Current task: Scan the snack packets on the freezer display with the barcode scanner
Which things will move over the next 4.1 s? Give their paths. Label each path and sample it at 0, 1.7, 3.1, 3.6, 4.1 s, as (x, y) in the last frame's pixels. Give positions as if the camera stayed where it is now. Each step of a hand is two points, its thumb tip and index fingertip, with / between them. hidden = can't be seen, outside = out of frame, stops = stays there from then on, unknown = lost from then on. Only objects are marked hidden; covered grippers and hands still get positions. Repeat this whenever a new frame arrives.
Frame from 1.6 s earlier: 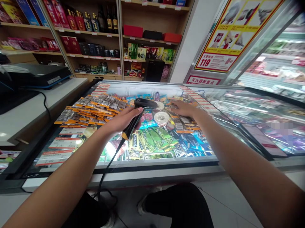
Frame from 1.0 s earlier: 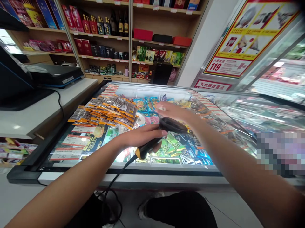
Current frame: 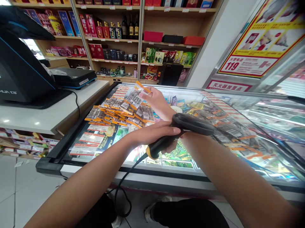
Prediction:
black and yellow barcode scanner: (178, 130) (153, 106) (148, 104) (142, 103) (146, 105)
orange-edged snack packet: hidden (154, 121) (210, 111) hidden hidden
orange-edged snack packet: hidden hidden hidden (146, 114) (154, 113)
left hand: (183, 130)/(179, 140) (158, 96)/(157, 109) (153, 93)/(151, 105) (147, 90)/(145, 102) (153, 96)/(150, 106)
right hand: (137, 93)/(141, 93) (153, 122)/(159, 115) (206, 115)/(207, 108) (143, 114)/(143, 113) (154, 111)/(158, 105)

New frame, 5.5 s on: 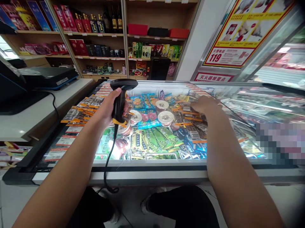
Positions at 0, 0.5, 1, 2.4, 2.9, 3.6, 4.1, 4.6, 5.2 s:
black and yellow barcode scanner: (121, 98) (117, 96) (120, 98) (144, 115) (121, 96) (117, 95) (119, 96) (136, 108) (137, 107)
orange-edged snack packet: hidden (128, 113) (133, 106) hidden (197, 101) hidden hidden hidden hidden
orange-edged snack packet: hidden hidden hidden hidden hidden (133, 113) (132, 110) (153, 101) (157, 97)
left hand: (123, 85)/(126, 99) (117, 82)/(121, 95) (124, 86)/(125, 98) (149, 114)/(143, 120) (124, 86)/(127, 100) (117, 79)/(124, 95) (120, 84)/(124, 96) (142, 101)/(138, 110) (144, 102)/(137, 109)
right hand: (191, 104)/(195, 99) (127, 107)/(133, 113) (131, 99)/(134, 102) unknown

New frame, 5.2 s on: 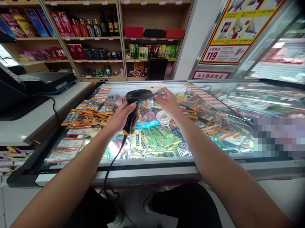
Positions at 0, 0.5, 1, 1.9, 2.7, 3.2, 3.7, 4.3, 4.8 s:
black and yellow barcode scanner: (134, 107) (129, 105) (124, 102) (137, 111) (134, 109) (114, 94) (125, 102) (135, 110) (98, 89)
orange-edged snack packet: (153, 97) (193, 98) hidden hidden hidden hidden hidden hidden hidden
orange-edged snack packet: hidden hidden (139, 113) (151, 103) hidden hidden hidden hidden hidden
orange-edged snack packet: hidden hidden hidden hidden hidden (128, 123) (144, 108) (151, 103) (171, 102)
left hand: (139, 102)/(134, 109) (133, 97)/(132, 107) (127, 92)/(128, 105) (141, 110)/(136, 115) (140, 107)/(136, 112) (115, 87)/(120, 98) (129, 98)/(127, 105) (139, 108)/(135, 113) (98, 81)/(103, 91)
right hand: (155, 95)/(157, 95) (192, 95)/(194, 95) (145, 106)/(149, 99) (151, 109)/(147, 94) unknown

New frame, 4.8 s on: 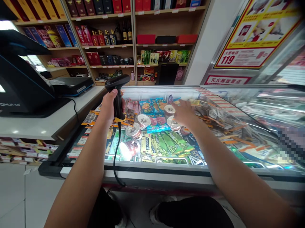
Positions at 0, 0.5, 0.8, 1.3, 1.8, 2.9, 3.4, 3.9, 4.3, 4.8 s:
black and yellow barcode scanner: (117, 94) (100, 108) (65, 110) (59, 109) (67, 109) (49, 147) (54, 146) (104, 107) (137, 96) (139, 108)
pile of orange-edged snack packets: (98, 120) (98, 120) (98, 117) (98, 120) (111, 129) (108, 134) (111, 136) (121, 127) stops
orange-edged snack packet: hidden hidden hidden hidden hidden hidden hidden (144, 119) (150, 117) (161, 100)
left hand: (118, 87)/(121, 96) (100, 103)/(105, 109) (55, 103)/(71, 109) (47, 105)/(64, 108) (56, 103)/(73, 108) (41, 142)/(64, 142) (45, 138)/(64, 140) (97, 93)/(113, 106) (135, 87)/(135, 94) (141, 101)/(142, 109)
right hand: (173, 113)/(171, 105) (155, 115)/(156, 107) (108, 116)/(110, 104) (95, 129)/(93, 118) (107, 147)/(101, 126) (86, 122)/(88, 117) (95, 132)/(98, 127) (148, 109)/(148, 109) (141, 117)/(145, 116) (160, 103)/(164, 101)

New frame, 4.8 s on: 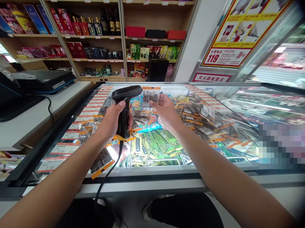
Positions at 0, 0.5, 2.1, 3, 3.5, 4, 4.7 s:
black and yellow barcode scanner: (125, 108) (128, 110) (127, 109) (140, 121) (129, 110) (130, 110) (134, 117)
orange-edged snack packet: hidden hidden (144, 109) (161, 96) (179, 102) hidden hidden
orange-edged snack packet: hidden hidden hidden hidden (147, 119) (142, 119) (158, 101)
left hand: (127, 99)/(130, 109) (131, 104)/(133, 111) (132, 104)/(129, 111) (145, 125)/(137, 131) (136, 108)/(131, 115) (136, 107)/(130, 114) (139, 107)/(136, 119)
right hand: (150, 101)/(155, 99) (148, 101)/(154, 99) (147, 109)/(150, 97) (158, 97)/(162, 97) (173, 102)/(179, 94) (139, 120)/(143, 107) (147, 103)/(158, 92)

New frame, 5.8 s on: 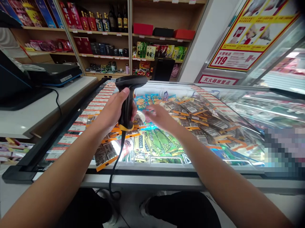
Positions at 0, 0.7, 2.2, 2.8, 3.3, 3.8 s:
black and yellow barcode scanner: (128, 98) (130, 101) (130, 101) (132, 102) (143, 116) (141, 116)
orange-edged snack packet: hidden hidden (139, 120) (142, 116) (155, 105) (170, 93)
left hand: (133, 86)/(136, 100) (136, 90)/(136, 104) (134, 92)/(135, 104) (137, 93)/(134, 106) (151, 109)/(143, 120) (148, 106)/(144, 122)
right hand: (144, 110)/(145, 109) (148, 108)/(152, 105) (165, 100)/(164, 99) (138, 120)/(142, 118) unknown

